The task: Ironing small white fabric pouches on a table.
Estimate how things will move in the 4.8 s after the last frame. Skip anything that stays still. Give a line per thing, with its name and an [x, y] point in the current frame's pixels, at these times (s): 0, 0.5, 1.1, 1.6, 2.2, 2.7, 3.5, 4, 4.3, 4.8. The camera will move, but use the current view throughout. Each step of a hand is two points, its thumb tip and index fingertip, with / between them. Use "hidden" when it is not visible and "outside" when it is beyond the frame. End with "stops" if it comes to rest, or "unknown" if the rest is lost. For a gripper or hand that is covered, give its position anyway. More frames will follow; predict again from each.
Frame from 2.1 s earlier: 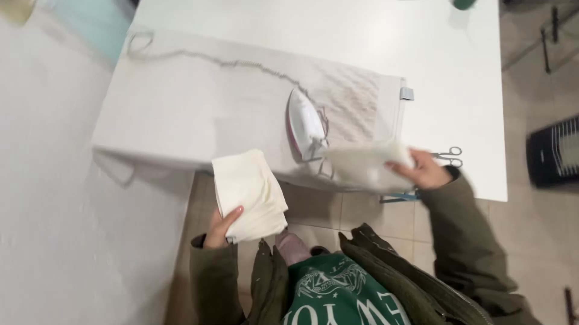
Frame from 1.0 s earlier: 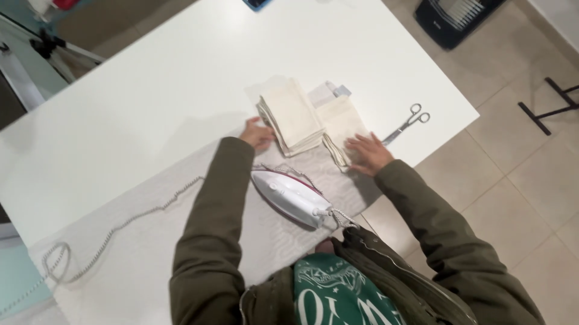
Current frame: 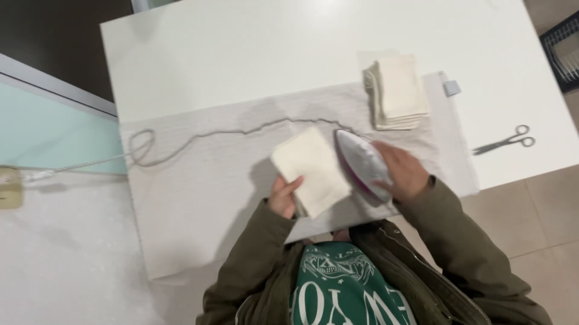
white and magenta iron: [364, 165] [337, 132] [331, 137] [347, 167] [368, 180] [359, 168] [303, 168] [296, 167] [304, 168] [352, 178]
thin stack of cream pouches: [311, 172] [219, 182] [204, 178] [205, 182] stops
small white fabric pouch: hidden hidden hidden hidden [202, 176] [306, 186] [301, 188] [297, 188] [299, 188] [307, 187]
left hand: [302, 181]/[301, 163] [211, 189]/[202, 168] [230, 203]/[226, 194] [227, 201]/[226, 194] [214, 188]/[213, 183] [289, 187]/[289, 179] [271, 185]/[267, 194] [269, 186]/[267, 194] [269, 188]/[267, 195] [287, 171]/[275, 174]
right hand: [369, 187]/[372, 148] [338, 131]/[346, 116] [327, 140]/[339, 121] [356, 178]/[362, 158] [379, 190]/[386, 169] [366, 180]/[374, 167] [304, 171]/[316, 159] [297, 171]/[309, 158] [304, 172]/[318, 163] [355, 179]/[369, 174]

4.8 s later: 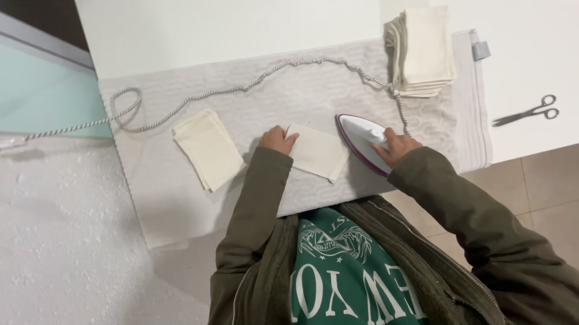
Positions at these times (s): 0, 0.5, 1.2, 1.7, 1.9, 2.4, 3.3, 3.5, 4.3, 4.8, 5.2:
white and magenta iron: [366, 143] [399, 130] [322, 122] [313, 128] [314, 137] [302, 147] [296, 162] [291, 162] [281, 160] [287, 163] [287, 165]
small white fabric pouch: [317, 152] [340, 147] [307, 146] [304, 148] [306, 145] stops
left hand: [296, 135]/[283, 138] [321, 132]/[319, 131] [280, 153]/[279, 157] [281, 154]/[280, 157] [280, 153]/[278, 156] [276, 156]/[272, 157] [269, 180]/[268, 171] [275, 189]/[268, 175] [276, 189]/[266, 176] [276, 188]/[266, 174] [277, 193]/[265, 183]
right hand: [372, 145]/[387, 139] [407, 137]/[421, 130] [326, 126]/[342, 119] [317, 133]/[331, 122] [317, 143]/[332, 132] [305, 154]/[320, 144] [298, 168]/[312, 157] [292, 168]/[308, 158] [284, 165]/[300, 156] [291, 168]/[307, 158] [292, 170]/[309, 160]

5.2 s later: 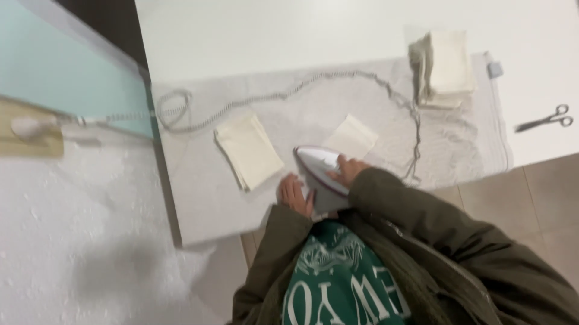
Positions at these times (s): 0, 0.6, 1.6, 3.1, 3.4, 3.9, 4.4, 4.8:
white and magenta iron: [322, 168] [328, 166] [340, 152] [361, 131] [361, 131] [383, 134] [410, 131] [414, 140]
left hand: [313, 194]/[303, 183] [312, 191]/[303, 186] [320, 185]/[318, 165] [343, 159]/[324, 138] [343, 160]/[324, 138] [331, 159]/[315, 142] [340, 142]/[327, 134] [342, 140]/[332, 134]
right hand: [327, 173]/[342, 164] [331, 171]/[347, 165] [346, 154]/[362, 152] [365, 132]/[383, 129] [366, 132]/[384, 128] [388, 134]/[405, 133] [416, 132]/[432, 133] [423, 140]/[434, 140]

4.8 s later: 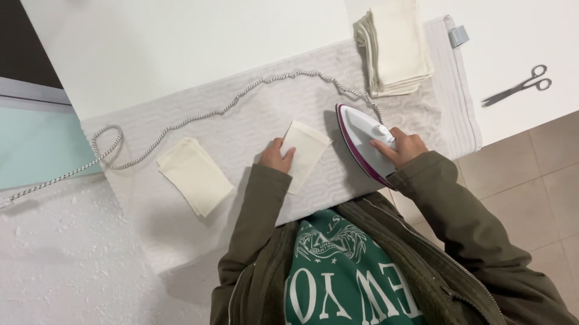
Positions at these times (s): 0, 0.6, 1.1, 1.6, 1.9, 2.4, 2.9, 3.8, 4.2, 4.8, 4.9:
white and magenta iron: [365, 142] [366, 137] [356, 129] [308, 125] [297, 130] [290, 148] [283, 155] [306, 131] [344, 121] [341, 124] [334, 128]
small white fabric pouch: [303, 153] [306, 135] [304, 140] [292, 152] [286, 153] [282, 147] [282, 147] [282, 147] [286, 145] [222, 195] [181, 213]
left hand: [294, 148]/[284, 142] [338, 172]/[329, 146] [285, 152]/[277, 152] [275, 157]/[259, 148] [273, 156]/[256, 146] [269, 179]/[256, 167] [267, 179]/[254, 165] [265, 173]/[254, 161] [273, 153]/[263, 152] [203, 202]/[210, 188] [164, 222]/[176, 208]
right hand: [373, 143]/[388, 138] [371, 140]/[389, 134] [360, 134]/[379, 126] [311, 127]/[331, 121] [302, 134]/[320, 124] [292, 153]/[309, 142] [285, 161]/[302, 148] [309, 133]/[329, 129] [342, 117]/[364, 113] [338, 119]/[360, 119] [332, 124]/[353, 122]

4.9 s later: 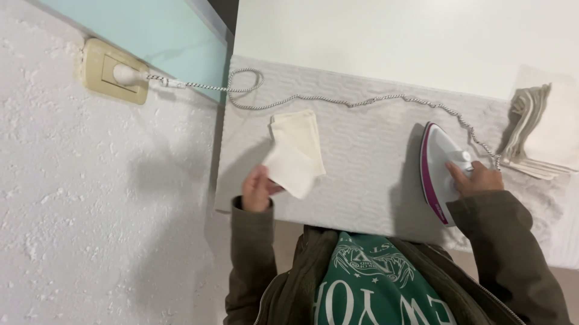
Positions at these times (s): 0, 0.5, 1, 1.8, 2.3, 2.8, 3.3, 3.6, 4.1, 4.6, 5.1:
white and magenta iron: [444, 171] [438, 168] [439, 176] [458, 194] [472, 185] [392, 186] [357, 189] [353, 185] stops
small white fabric pouch: [290, 169] [256, 173] [253, 181] stops
small white fabric pouch: hidden hidden hidden [314, 149] [398, 167] [372, 178] [367, 177] stops
left hand: [265, 168]/[276, 162] [238, 204]/[237, 195] [312, 184]/[311, 173] [312, 176]/[315, 168] [362, 164]/[361, 157] [340, 180]/[333, 168] [331, 200]/[331, 191] [324, 204]/[329, 193] stops
right hand: [448, 166]/[466, 175] [441, 167]/[464, 175] [444, 175]/[465, 176] [466, 193]/[483, 195] [479, 189]/[493, 184] [397, 192]/[412, 188] [358, 195]/[375, 193] [354, 190]/[373, 190] stops

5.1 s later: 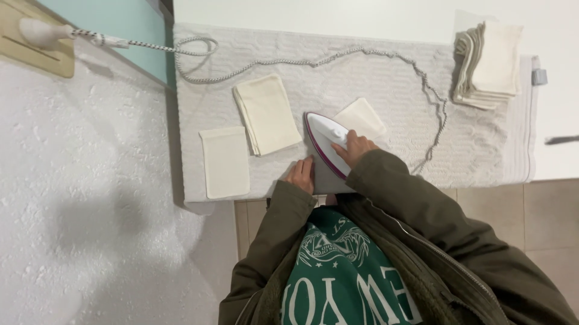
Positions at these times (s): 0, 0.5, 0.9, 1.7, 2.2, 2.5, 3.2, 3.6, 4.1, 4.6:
white and magenta iron: [328, 143] [332, 146] [331, 137] [341, 130] [352, 129] [355, 125] [360, 127] [363, 120] [363, 117] [356, 117]
left hand: [308, 169]/[310, 157] [310, 167]/[310, 156] [310, 169]/[310, 158] [323, 166]/[322, 149] [336, 155]/[325, 129] [337, 155]/[324, 130] [343, 140]/[331, 116] [343, 139]/[332, 115] [344, 140]/[332, 116] [325, 165]/[317, 142]
right hand: [334, 147]/[352, 146] [335, 147]/[353, 145] [336, 143]/[354, 144] [346, 136]/[365, 136] [356, 134]/[375, 136] [359, 132]/[377, 137] [364, 128]/[382, 130] [365, 120]/[384, 124] [367, 119]/[385, 124] [360, 123]/[378, 125]

